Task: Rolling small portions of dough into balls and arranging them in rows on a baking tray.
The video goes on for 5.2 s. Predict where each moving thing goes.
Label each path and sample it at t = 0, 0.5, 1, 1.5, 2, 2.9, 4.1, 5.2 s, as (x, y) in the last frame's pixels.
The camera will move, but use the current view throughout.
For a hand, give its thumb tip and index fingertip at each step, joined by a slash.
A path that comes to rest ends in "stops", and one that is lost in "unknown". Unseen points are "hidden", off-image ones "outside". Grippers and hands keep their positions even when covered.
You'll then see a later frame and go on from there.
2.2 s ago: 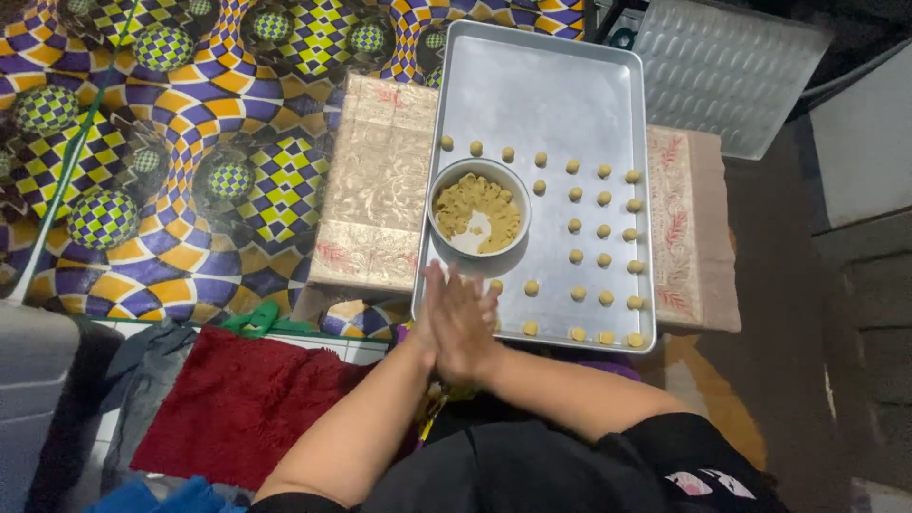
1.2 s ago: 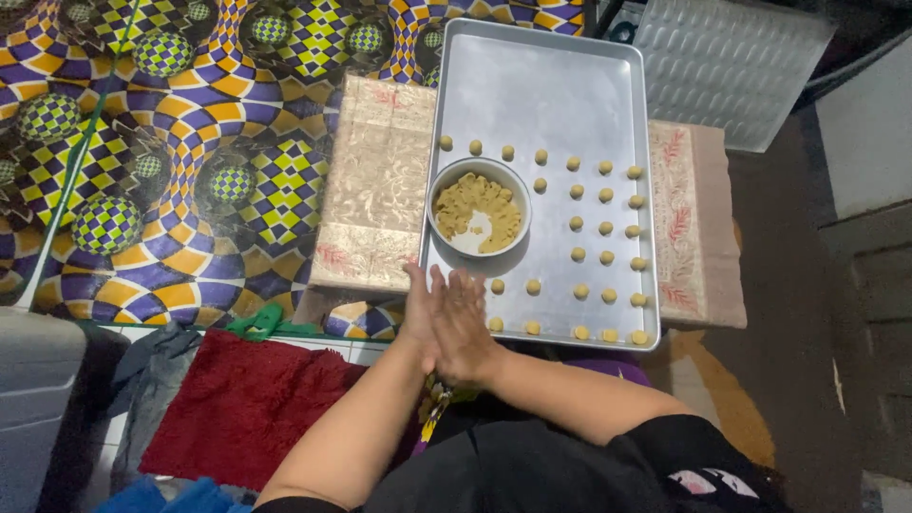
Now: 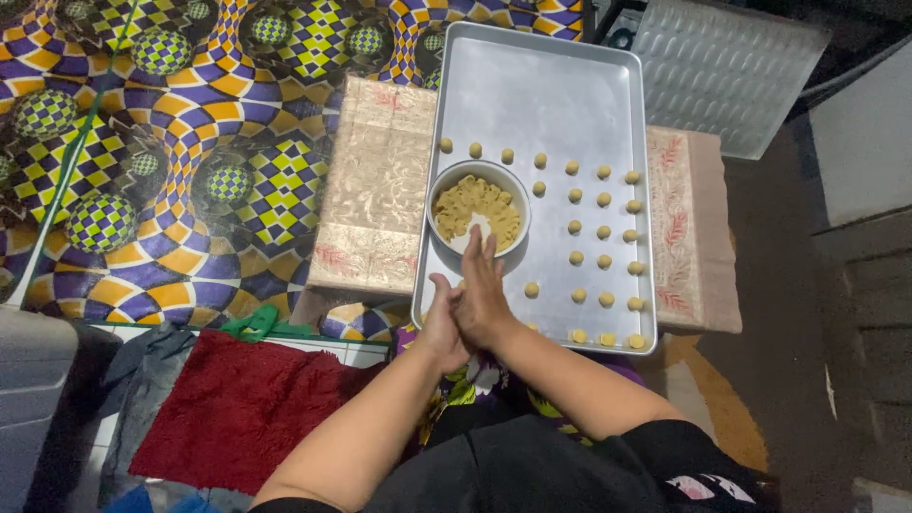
left hand: (420, 266)/(477, 263) (418, 267)/(477, 270) (417, 279)/(475, 264) (426, 268)/(479, 268) (416, 257)/(473, 261) (398, 256)/(474, 263) (412, 259)/(471, 256) (406, 250)/(478, 250)
right hand: (444, 285)/(472, 230) (440, 291)/(473, 227) (430, 302)/(467, 231) (431, 301)/(465, 231) (437, 296)/(464, 228) (452, 297)/(473, 237) (418, 348)/(434, 271) (441, 324)/(451, 263)

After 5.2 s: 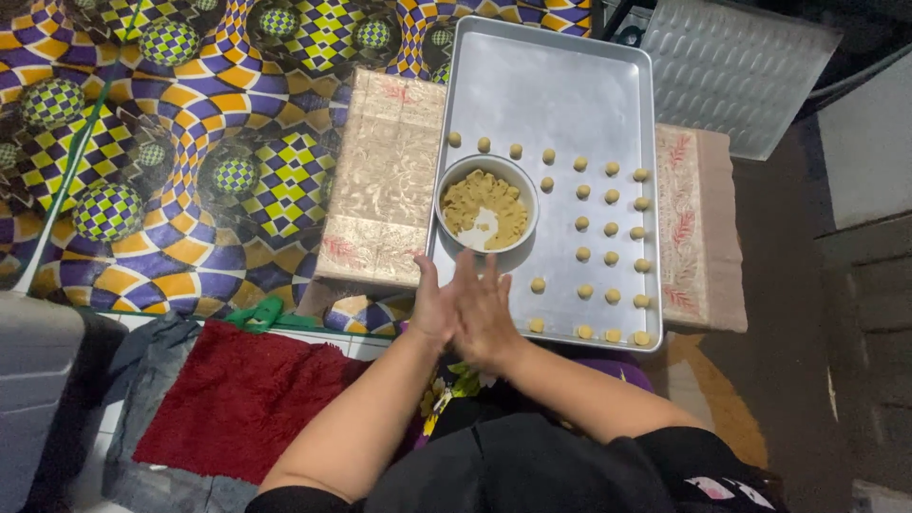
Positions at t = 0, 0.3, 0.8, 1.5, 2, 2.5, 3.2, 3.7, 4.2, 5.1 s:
small yellow dough ball: hidden hidden hidden hidden (472, 283) (459, 281) (441, 277) stops
left hand: (412, 250)/(482, 251) (426, 260)/(492, 265) (418, 257)/(488, 261) (385, 258)/(445, 252) (360, 245)/(397, 234) (375, 243)/(406, 238) (399, 248)/(410, 247) (404, 250)/(411, 247) stops
right hand: (445, 324)/(456, 264) (451, 298)/(466, 233) (443, 298)/(456, 238) (464, 311)/(454, 295) (470, 291)/(474, 271) (437, 286)/(434, 270) (467, 294)/(465, 282) (459, 295)/(467, 289) (444, 291)/(440, 268) (471, 233)/(465, 219)

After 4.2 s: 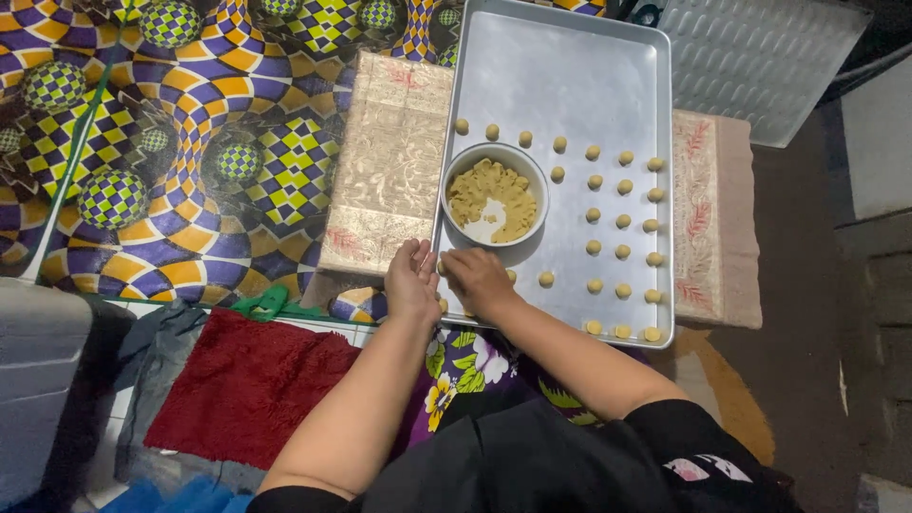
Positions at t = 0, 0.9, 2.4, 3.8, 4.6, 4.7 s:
small yellow dough ball: hidden hidden hidden (546, 236) (442, 296) (448, 296)
left hand: (407, 241)/(415, 238) (409, 241)/(416, 237) (416, 246)/(425, 242) (430, 250)/(439, 248) (432, 241)/(463, 247) (430, 240)/(468, 253)
right hand: (448, 281)/(443, 258) (475, 221)/(469, 207) (487, 241)/(488, 218) (540, 226)/(544, 221) (440, 299)/(439, 293) (459, 299)/(452, 291)

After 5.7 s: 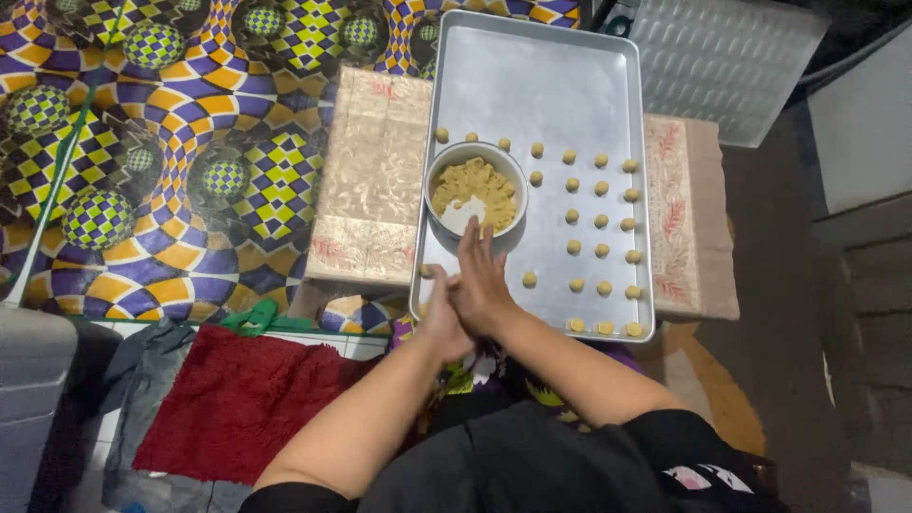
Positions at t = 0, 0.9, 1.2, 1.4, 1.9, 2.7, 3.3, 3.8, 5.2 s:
left hand: (412, 260)/(477, 270) (437, 280)/(483, 280) (402, 260)/(468, 257) (443, 302)/(479, 268) (453, 348)/(470, 293) (464, 288)/(497, 287) (463, 289)/(494, 280) (432, 276)/(486, 279) (409, 244)/(435, 242)
right hand: (449, 293)/(466, 228) (449, 311)/(470, 243) (442, 326)/(458, 274) (440, 331)/(464, 259) (442, 353)/(454, 277) (446, 324)/(476, 255) (436, 362)/(452, 280) (444, 361)/(457, 284) (518, 293)/(517, 274)

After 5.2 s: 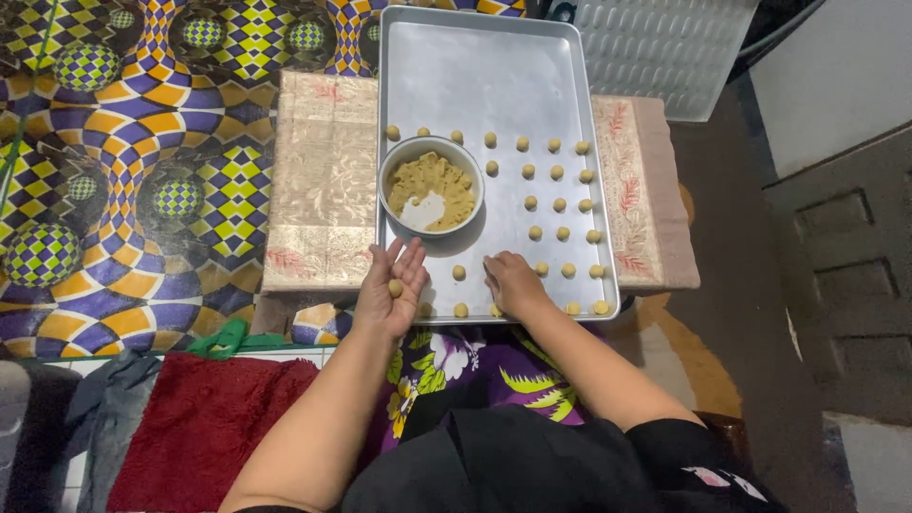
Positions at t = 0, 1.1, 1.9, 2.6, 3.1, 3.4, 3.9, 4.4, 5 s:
small yellow dough ball: (395, 286) (363, 276) (358, 277) (365, 280) (365, 289) (394, 297) hidden hidden hidden
left hand: (369, 242)/(397, 238) (332, 236)/(357, 229) (332, 241)/(353, 233) (342, 244)/(360, 239) (344, 251)/(364, 244) (347, 258)/(405, 246) (395, 252)/(463, 251) (435, 252)/(508, 266) (460, 287)/(477, 240)
right hand: (486, 280)/(483, 262) (429, 287)/(433, 269) (403, 286)/(407, 265) (401, 277)/(393, 250) (505, 277)/(501, 270) (519, 284)/(527, 261) (448, 380)/(433, 282) (470, 295)/(490, 226) (470, 310)/(478, 227)

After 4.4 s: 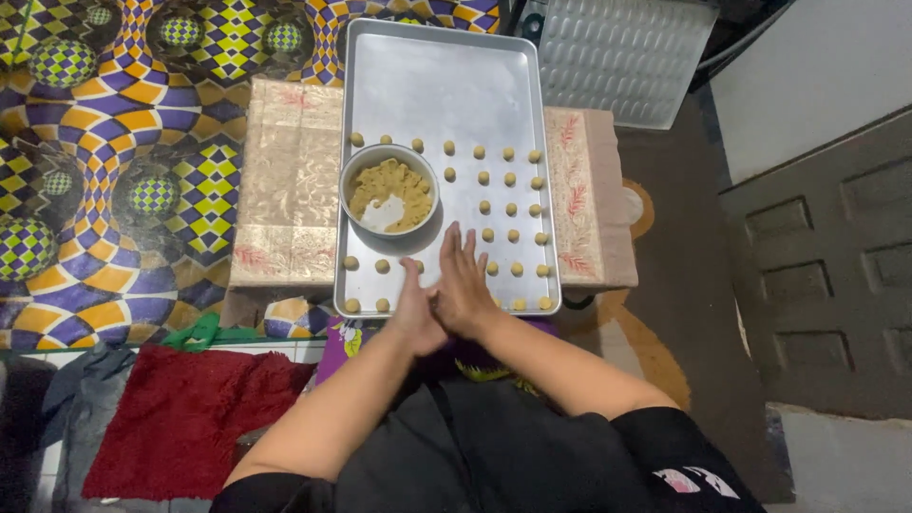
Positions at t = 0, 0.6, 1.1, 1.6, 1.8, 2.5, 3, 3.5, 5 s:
left hand: (391, 254)/(463, 268) (409, 287)/(426, 243) (389, 251)/(439, 270) (394, 264)/(464, 280) (418, 268)/(431, 252) (405, 267)/(448, 270) (424, 286)/(443, 272) (357, 271)/(424, 274) (362, 281)/(426, 278)
right hand: (424, 295)/(444, 229) (422, 309)/(430, 230) (416, 349)/(414, 269) (425, 314)/(433, 248) (409, 346)/(414, 263) (421, 303)/(436, 241) (399, 349)/(400, 273) (389, 373)/(378, 300) (391, 321)/(397, 264)

